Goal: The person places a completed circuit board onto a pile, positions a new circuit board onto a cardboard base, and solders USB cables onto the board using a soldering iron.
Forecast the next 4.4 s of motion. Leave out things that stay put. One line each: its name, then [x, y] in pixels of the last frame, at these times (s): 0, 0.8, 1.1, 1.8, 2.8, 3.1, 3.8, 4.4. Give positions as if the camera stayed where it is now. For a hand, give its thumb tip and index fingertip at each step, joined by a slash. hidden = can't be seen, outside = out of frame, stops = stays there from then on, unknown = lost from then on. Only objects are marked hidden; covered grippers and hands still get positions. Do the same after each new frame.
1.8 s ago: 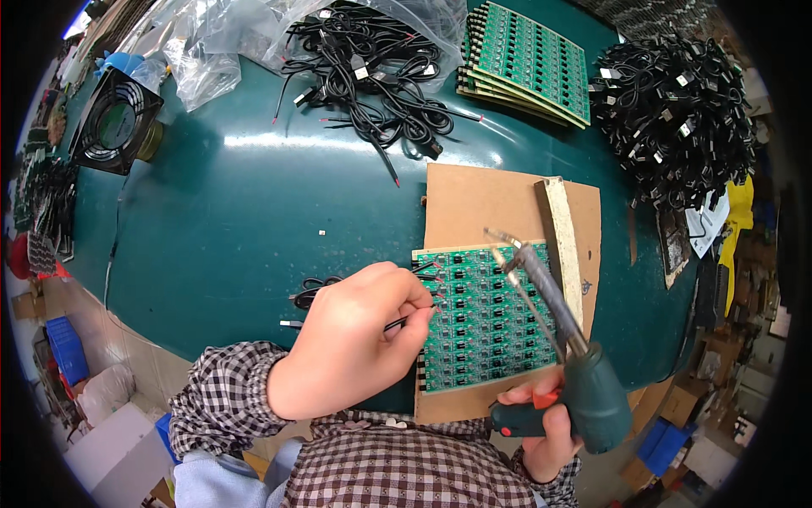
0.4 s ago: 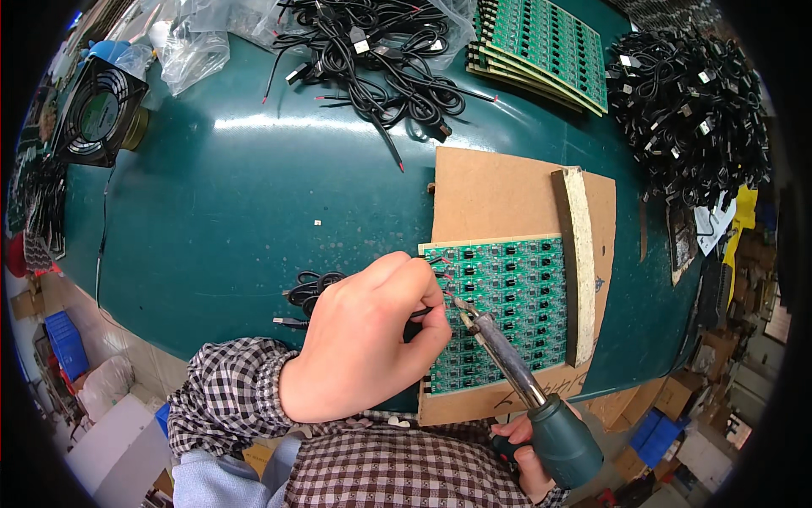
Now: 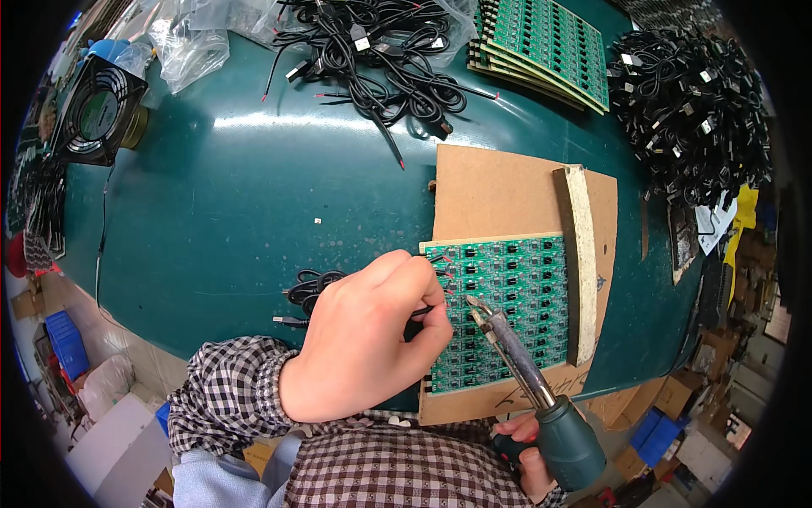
green soldering gun: [556, 417] [553, 420] [549, 418] [554, 419] [623, 380] [652, 368] [640, 354] [620, 330]
coiled black USB cable: [414, 323] [412, 326] [412, 326] [413, 326] [337, 329] stops
coiled black USB cable: hidden hidden hidden hidden [315, 47] [371, 263] [257, 66] [457, 402]
left hand: [434, 309]/[426, 305] [439, 314]/[431, 309] [438, 314]/[432, 308] [439, 312]/[432, 307] [309, 43]/[310, 25] [433, 226]/[434, 210] [262, 85]/[255, 82] [493, 389]/[489, 384]
right hand: [503, 461]/[539, 401] [509, 458]/[542, 409] [511, 454]/[522, 427] [514, 457]/[522, 424] [598, 414]/[585, 380] [595, 394]/[609, 353] [593, 381]/[599, 354] [535, 366]/[568, 336]

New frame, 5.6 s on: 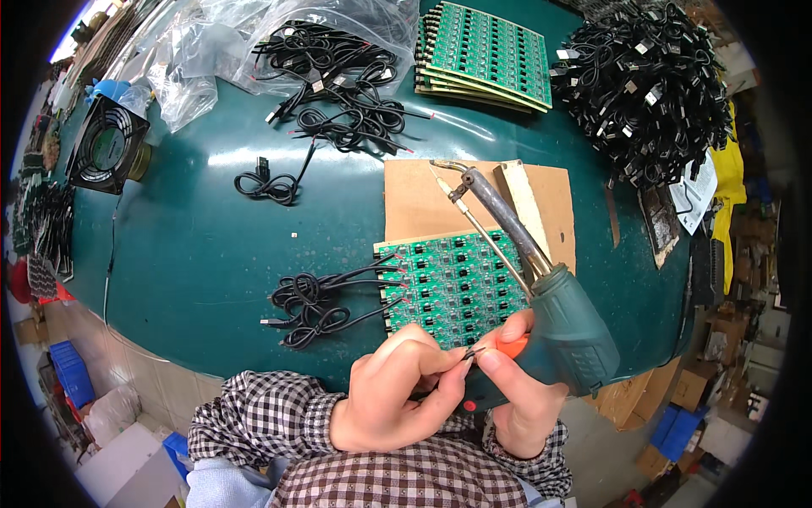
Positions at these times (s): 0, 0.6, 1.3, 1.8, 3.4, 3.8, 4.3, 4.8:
green soldering gun: [556, 295] [553, 289] [589, 345] [570, 399] [530, 415] [539, 418] [545, 422] [549, 429]
coiled black USB cable: [425, 385] [435, 387] [351, 381] [380, 345] [381, 341] stops
left hand: [465, 365]/[454, 360] [467, 374]/[459, 370] [396, 367]/[394, 361] [402, 325]/[396, 323] [397, 327]/[390, 322] [395, 328]/[390, 323] [398, 323]/[396, 320] [400, 323]/[394, 317]
right hand: [486, 355]/[511, 324] [491, 353]/[511, 324] [517, 383]/[545, 347] [543, 430]/[549, 387] [483, 444]/[497, 424] [485, 457]/[504, 419] [492, 461]/[505, 409] [480, 464]/[496, 426]

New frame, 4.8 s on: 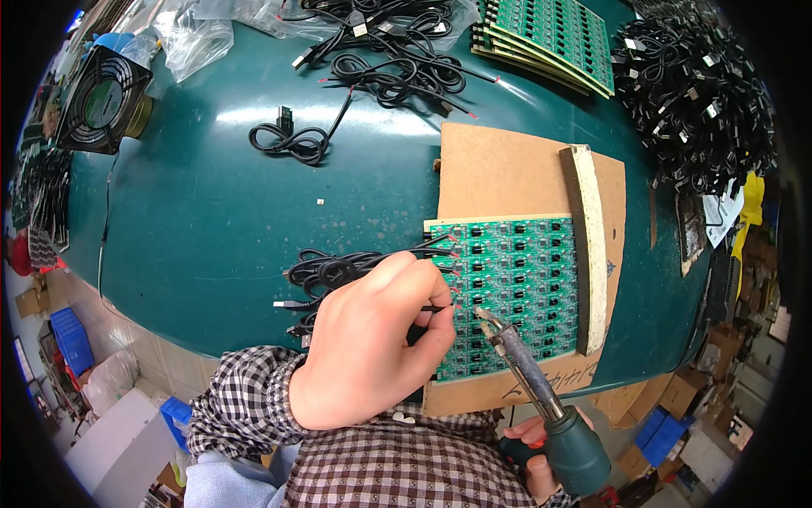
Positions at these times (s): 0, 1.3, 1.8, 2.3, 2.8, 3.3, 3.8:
green soldering gun: [565, 427] [561, 427] [620, 380] [643, 363] [637, 309] [617, 310] [646, 312]
coiled black USB cable: [417, 330] hidden hidden [347, 328] stops
coiled black USB cable: [291, 142] [291, 142] [291, 142] [303, 114] [453, 388] [487, 372] [544, 370]
right hand: [493, 457]/[512, 419] [515, 455]/[536, 413] [592, 419]/[588, 375] [621, 400]/[603, 368] [537, 364]/[572, 323] [517, 366]/[559, 333] [563, 343]/[579, 320]

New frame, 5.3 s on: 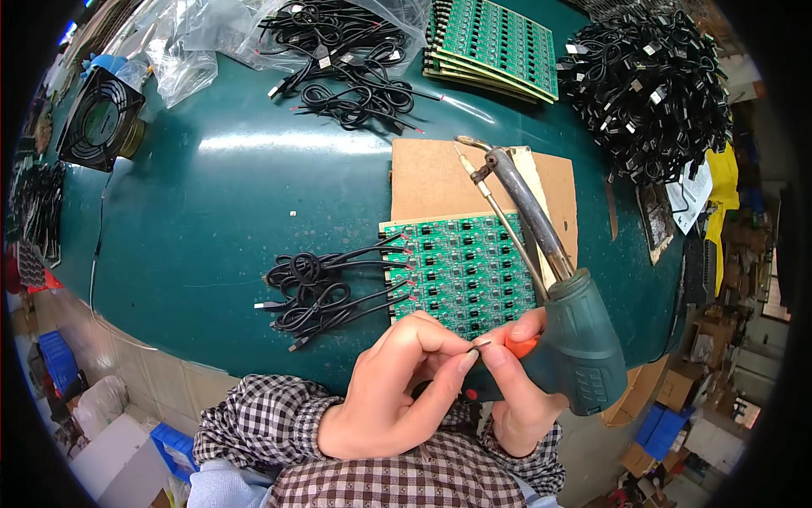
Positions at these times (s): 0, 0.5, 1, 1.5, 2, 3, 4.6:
green soldering gun: [572, 301] [575, 335] [574, 321] [574, 381] [546, 407] [531, 411] [528, 415]
coiled black USB cable: [450, 359] [434, 371] [419, 391] [383, 342] [386, 337] [392, 336] [389, 343]
left hand: [461, 361]/[457, 349] [455, 366]/[457, 358] [451, 385]/[458, 376] [408, 322]/[405, 317] [405, 319]/[400, 316] stops
right hand: [483, 354]/[518, 320] [488, 365]/[520, 347] [498, 368]/[524, 342] [557, 418]/[556, 362] [519, 439]/[512, 413] [506, 446]/[526, 397] [502, 447]/[516, 411]

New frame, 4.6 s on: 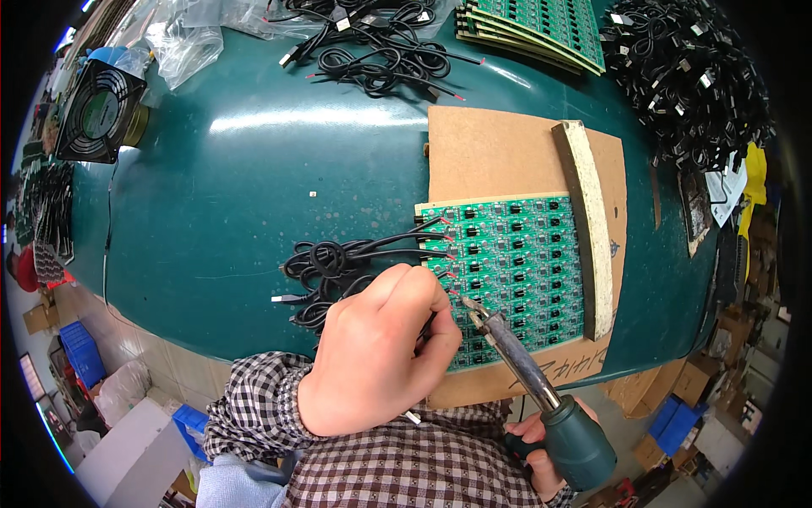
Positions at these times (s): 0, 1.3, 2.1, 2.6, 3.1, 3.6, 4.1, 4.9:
green soldering gun: [562, 417] [561, 417] [586, 413] [577, 419] [563, 421] [558, 420] [570, 422] [657, 357]
coiled black USB cable: [421, 340] [421, 341] [415, 346] [423, 341] [421, 342] [421, 341] [421, 341] [377, 338]
left hand: [435, 317]/[433, 311] [432, 318]/[434, 312] [438, 317]/[437, 312] [443, 320]/[441, 312] [443, 316]/[440, 313] [445, 315]/[440, 314] [445, 315]/[440, 314] [381, 373]/[382, 327]
right hand: [534, 452]/[548, 409] [530, 453]/[546, 410] [550, 451]/[541, 408] [545, 449]/[535, 420] [537, 459]/[548, 417] [529, 458]/[544, 419] [542, 456]/[544, 419] [652, 396]/[643, 329]

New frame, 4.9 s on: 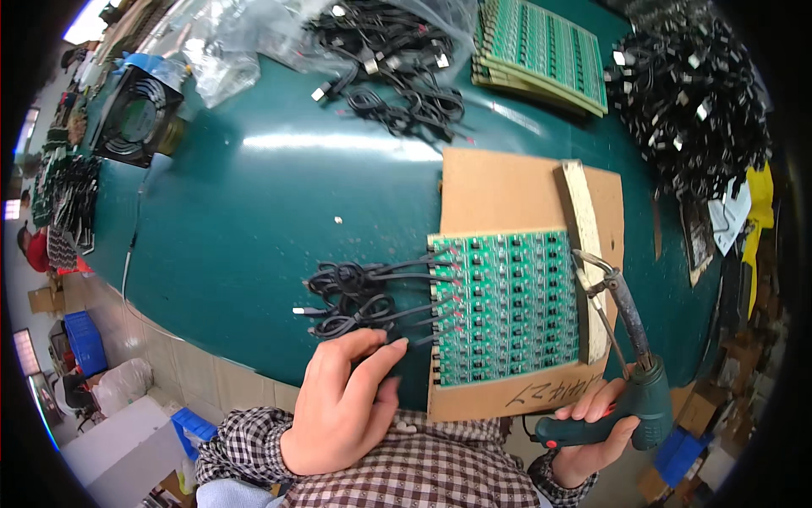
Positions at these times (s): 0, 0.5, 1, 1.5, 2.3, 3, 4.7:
green soldering gun: [647, 381] [669, 362] [674, 355] [652, 368] [594, 352] [596, 374] [566, 443]
coiled black USB cable: [387, 353] [371, 363] [371, 363] [371, 363] [371, 363] [371, 363] hidden
coiled black USB cable: hidden [394, 127] [357, 183] [350, 215] [449, 409] [462, 411] [423, 353]
left hand: [388, 385]/[392, 342] [368, 139]/[382, 121] [356, 188]/[356, 169] [372, 228]/[366, 208] [468, 401]/[473, 397] [484, 404]/[481, 400] [440, 343]/[440, 340]
right hand: [641, 418]/[635, 356] [664, 393]/[634, 361] [668, 392]/[645, 344] [634, 401]/[640, 339] [507, 393]/[538, 371] [515, 409]/[542, 385] [535, 470]/[532, 448]

